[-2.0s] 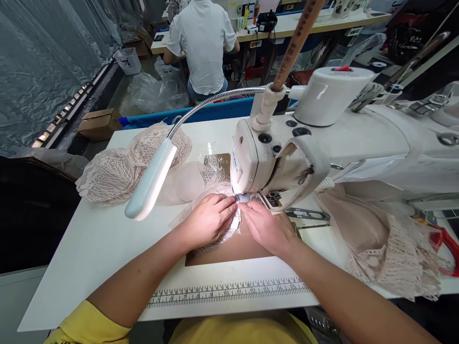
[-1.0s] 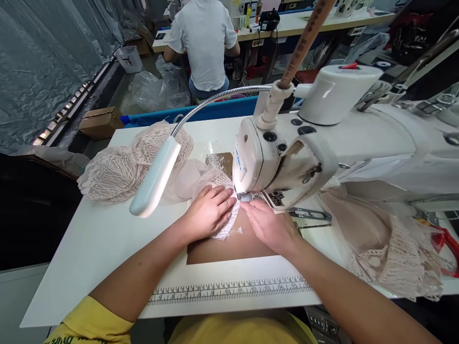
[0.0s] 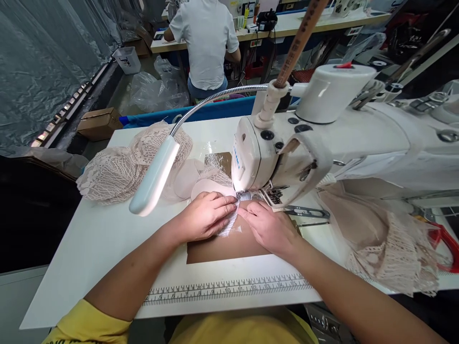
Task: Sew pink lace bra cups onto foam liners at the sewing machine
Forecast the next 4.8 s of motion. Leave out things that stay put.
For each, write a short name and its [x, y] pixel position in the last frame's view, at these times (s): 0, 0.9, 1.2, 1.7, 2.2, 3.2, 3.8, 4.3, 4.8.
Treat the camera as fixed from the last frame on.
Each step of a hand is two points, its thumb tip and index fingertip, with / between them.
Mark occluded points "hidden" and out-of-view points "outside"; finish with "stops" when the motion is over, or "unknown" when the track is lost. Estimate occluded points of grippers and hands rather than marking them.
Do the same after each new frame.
pink lace bra cup: [217, 194] [216, 196] [216, 196] [217, 195] [216, 195] [213, 186] [208, 180] [220, 204] [220, 204]
left hand: [229, 220]/[237, 210] [224, 221]/[235, 212] [224, 223]/[235, 219] [225, 225]/[237, 222] [225, 225]/[239, 222] [229, 215]/[239, 205] [225, 206]/[235, 196] [231, 226]/[226, 216] [231, 231]/[226, 227]
right hand: [252, 216]/[238, 210] [254, 220]/[239, 214] [253, 227]/[238, 224] [255, 229]/[242, 230] [255, 227]/[239, 225] [255, 217]/[242, 213] [253, 211]/[239, 201] [254, 209]/[243, 202] [253, 213]/[240, 208]

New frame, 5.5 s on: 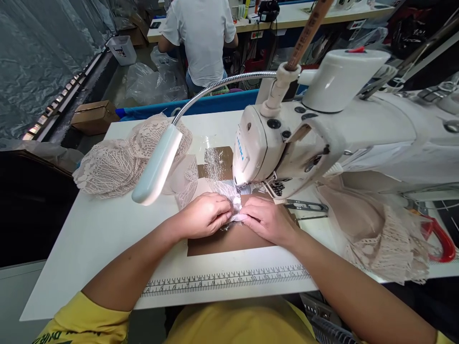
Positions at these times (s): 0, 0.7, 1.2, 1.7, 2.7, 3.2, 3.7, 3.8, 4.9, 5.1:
pink lace bra cup: [217, 195] [214, 195] [207, 188] [203, 180] [202, 176] [199, 203] [218, 236] [218, 235] [214, 258] [216, 260]
metal thread snips: [306, 205] [306, 205] [306, 205] [306, 205] [306, 205] [298, 203] [291, 201] [293, 203] [235, 216] [238, 218]
left hand: [232, 214]/[231, 219] [235, 215]/[240, 204] [229, 212]/[239, 204] [228, 205]/[239, 200] [222, 196]/[235, 189] [216, 217]/[225, 217] [219, 213]/[219, 185] [219, 211]/[219, 186] [222, 224]/[227, 221] [224, 226]/[224, 225]
right hand: [242, 215]/[239, 218] [248, 216]/[246, 220] [254, 211]/[243, 208] [253, 207]/[241, 198] [250, 207]/[237, 197] [284, 213]/[271, 199] [304, 210]/[290, 198] [303, 208]/[291, 197] [234, 218]/[229, 214] [234, 222]/[227, 217]

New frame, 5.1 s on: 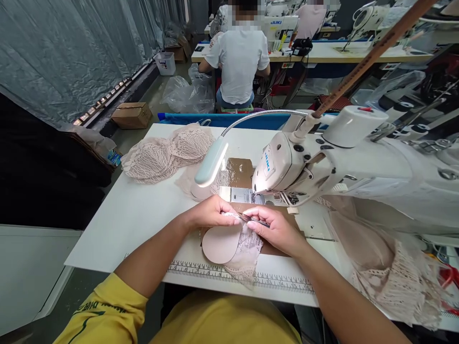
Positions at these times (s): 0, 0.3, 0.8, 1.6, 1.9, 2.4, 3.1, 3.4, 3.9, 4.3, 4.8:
pink lace bra cup: [231, 248] [232, 254] [234, 255] [239, 271] [228, 275] [237, 275] [245, 270] [239, 265] stops
pink lace bra cup: [201, 184] [201, 184] [201, 184] [201, 184] [201, 184] [201, 184] [205, 220] [205, 222] [199, 240] [202, 238] [204, 238]
metal thread snips: [254, 219] [249, 222] [250, 212] [261, 231] [256, 225] [248, 228] [260, 240] [244, 213] [238, 213] [241, 213] [240, 206]
left hand: [240, 223]/[238, 225] [242, 228]/[223, 226] [245, 228]/[240, 231] [231, 233]/[232, 227] [234, 227]/[230, 230] [245, 232]/[233, 240] [214, 196]/[214, 192] [221, 204]/[219, 208] [226, 217]/[224, 216] [229, 216]/[232, 216] [232, 219]/[232, 222]
right hand: [249, 223]/[242, 218] [244, 225]/[237, 221] [244, 219]/[240, 210] [253, 242]/[258, 243] [252, 223]/[242, 219] [243, 228]/[238, 228] [262, 240]/[260, 246] [232, 215]/[230, 210] [230, 213]/[230, 215] [235, 215]/[230, 208] [232, 212]/[231, 206]

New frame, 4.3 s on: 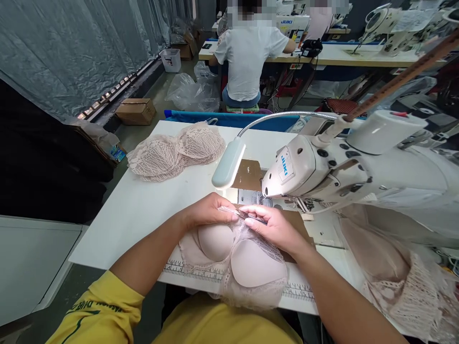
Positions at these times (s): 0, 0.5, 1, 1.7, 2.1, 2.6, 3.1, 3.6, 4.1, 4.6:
pink lace bra cup: [255, 268] [255, 268] [255, 268] [255, 268] [255, 268] [255, 268] [255, 268] [255, 268] [262, 285] [182, 129]
pink lace bra cup: [212, 241] [213, 241] [216, 237] [221, 236] [223, 239] [226, 240] [224, 244] [221, 245] [205, 259] [143, 146]
metal thread snips: [252, 217] [251, 210] [249, 220] [250, 211] [249, 214] [250, 214] [246, 215] [276, 230] [294, 252] hidden
left hand: [239, 219]/[241, 220] [242, 222]/[241, 225] [216, 211]/[214, 212] [239, 213]/[237, 213] [242, 217]/[241, 218] [237, 220]/[234, 218] [241, 221]/[237, 225] [237, 217]/[234, 222] [210, 242]/[209, 239] [134, 133]/[137, 131]
right hand: [245, 219]/[239, 211] [243, 215]/[240, 209] [242, 218]/[247, 228] [248, 210]/[239, 204] [243, 216]/[238, 212] [239, 218]/[237, 211] [244, 219]/[238, 214] [264, 237]/[264, 233] [276, 250]/[270, 252] [194, 152]/[184, 139]

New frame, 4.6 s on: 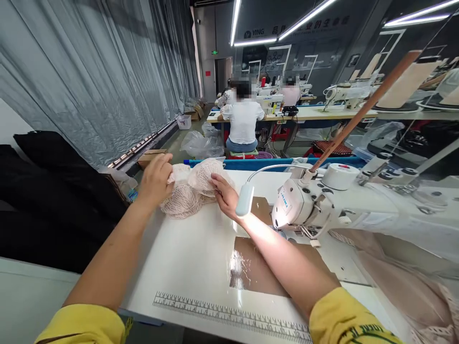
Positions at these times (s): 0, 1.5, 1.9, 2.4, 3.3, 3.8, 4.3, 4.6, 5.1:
pink lace bra cup: [206, 176] [213, 182] stops
metal thread snips: hidden [397, 296] [430, 318] [375, 307] [300, 292] [335, 281] stops
pink lace bra cup: hidden hidden outside [279, 327] [240, 342] outside [346, 300] [284, 339] outside
pink lace bra cup: hidden hidden hidden [244, 246] [244, 246] [240, 254] [197, 246] stops
left hand: [174, 180]/[176, 179] [396, 305]/[375, 293] [431, 310]/[424, 329] [275, 292]/[272, 276] [253, 323]/[260, 298] [262, 281]/[263, 268] [244, 299]/[242, 256] [261, 310]/[267, 308] outside/[286, 300]
right hand: [215, 192]/[207, 183] [431, 320]/[421, 313] [448, 324]/[426, 327] [396, 310]/[361, 305] [292, 294]/[281, 284] outside/[293, 326] [311, 336]/[308, 338] [314, 326]/outside outside

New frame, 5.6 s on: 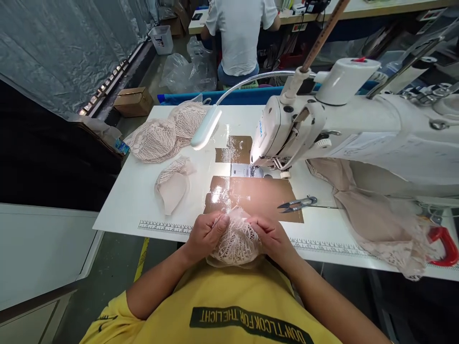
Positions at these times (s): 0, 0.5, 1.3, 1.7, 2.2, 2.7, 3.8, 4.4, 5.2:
pink lace bra cup: [235, 240] [239, 215] [231, 240] [232, 239] [233, 243] [244, 244] [256, 250] [200, 175] [233, 198]
left hand: [227, 218]/[215, 233] [214, 214]/[237, 211] [228, 243]/[229, 237] [229, 236]/[230, 229] [231, 227]/[229, 232] [220, 242]/[222, 241] [252, 238]/[242, 240] [200, 171]/[196, 177] [251, 187]/[254, 185]
right hand: [250, 223]/[241, 228] [251, 221]/[257, 237] [236, 228]/[237, 234] [235, 226]/[240, 234] [239, 226]/[237, 223] [254, 231]/[256, 234] [252, 232]/[262, 237] [278, 206]/[274, 204] [263, 191]/[253, 190]

